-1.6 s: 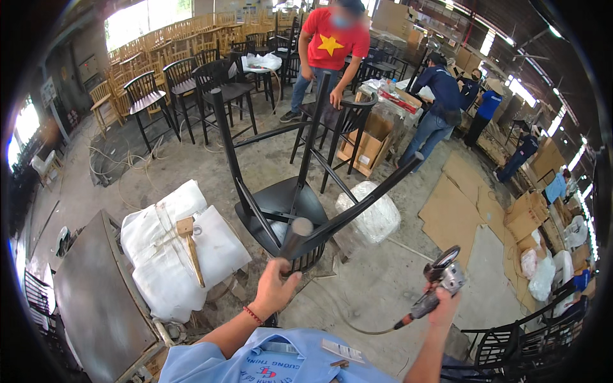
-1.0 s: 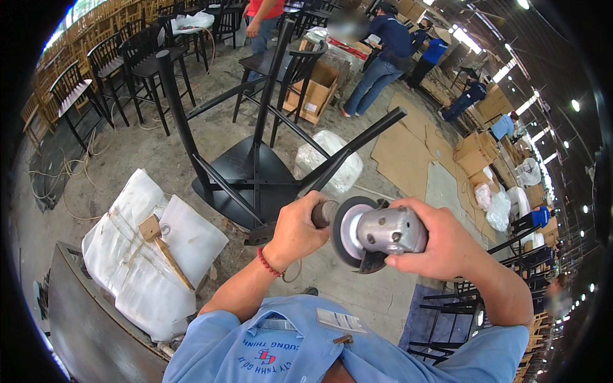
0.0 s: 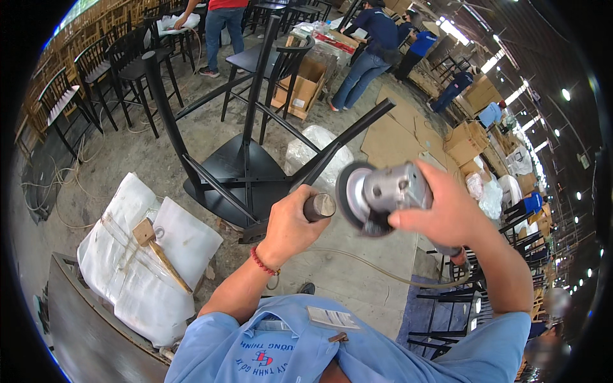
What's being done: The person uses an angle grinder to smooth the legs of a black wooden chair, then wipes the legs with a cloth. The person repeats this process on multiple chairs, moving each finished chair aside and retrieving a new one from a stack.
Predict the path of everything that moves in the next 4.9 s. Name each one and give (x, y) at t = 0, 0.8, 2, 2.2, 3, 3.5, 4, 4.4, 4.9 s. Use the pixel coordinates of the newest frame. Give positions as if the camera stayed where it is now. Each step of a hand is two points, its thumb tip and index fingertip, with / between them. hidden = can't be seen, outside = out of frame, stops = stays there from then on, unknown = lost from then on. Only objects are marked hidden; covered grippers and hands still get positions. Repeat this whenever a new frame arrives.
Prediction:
angle grinder: (397, 198) (390, 202) (445, 183) (445, 166) (421, 113) (418, 109) (412, 100) (414, 102) (420, 103)
left hand: (327, 215)/(317, 198) (329, 216)/(321, 198) (295, 263)/(282, 257) (332, 231)/(324, 228) (380, 124)/(371, 116) stops
right hand: (393, 223)/(396, 178) (389, 220)/(396, 178) (441, 182)/(439, 167) (446, 168)/(442, 155) (423, 118)/(413, 103) (422, 115)/(412, 101) (416, 105)/(412, 93) (417, 108)/(413, 94) (424, 107)/(417, 94)

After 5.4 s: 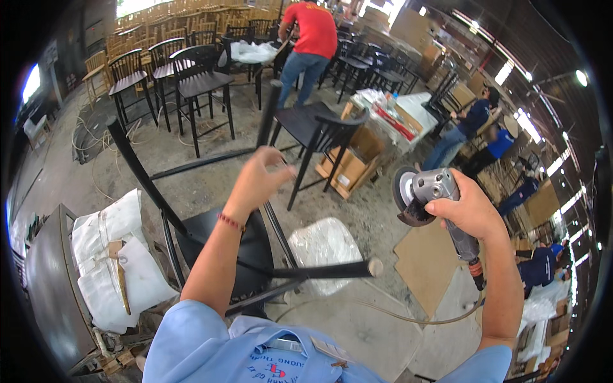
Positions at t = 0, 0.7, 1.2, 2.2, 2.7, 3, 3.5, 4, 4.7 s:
angle grinder: (445, 211) (314, 93) (314, 86) (318, 82) (409, 159) (448, 279) (442, 323) (117, 127) (137, 105)
left hand: (292, 170)/(279, 156) (284, 104)/(278, 102) (282, 104)/(275, 102) (284, 108)/(278, 105) (280, 105)/(272, 102) (269, 87)/(255, 79) (133, 86)/(122, 86) (146, 130)/(145, 128) (147, 130)/(147, 128)
right hand: (431, 207)/(434, 188) (290, 88)/(300, 85) (288, 79)/(297, 80) (294, 79)/(304, 76) (398, 140)/(402, 135) (467, 260)/(455, 255) (452, 322)/(451, 270) (102, 127)/(121, 110) (120, 108)/(140, 96)

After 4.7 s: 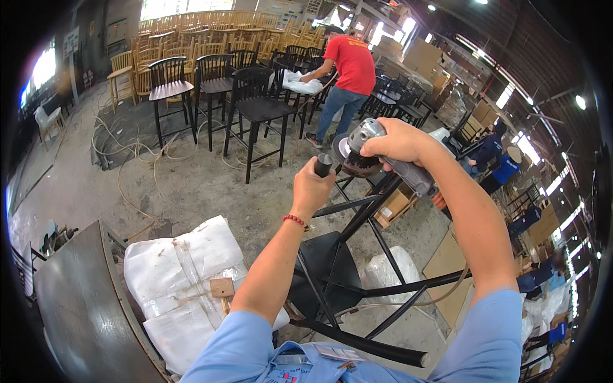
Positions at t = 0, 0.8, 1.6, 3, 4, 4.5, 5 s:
angle grinder: (385, 158) (386, 155) (381, 164) (394, 372) (190, 312) stops
left hand: (333, 170)/(326, 166) (334, 172)/(327, 168) (330, 168)/(323, 163) (269, 379)/(263, 372) outside outside outside
right hand: (363, 153)/(369, 144) (362, 154)/(370, 143) (358, 160)/(363, 150) (392, 372)/(395, 363) (180, 291)/(182, 289) (250, 380)/(236, 365) outside/(362, 379)

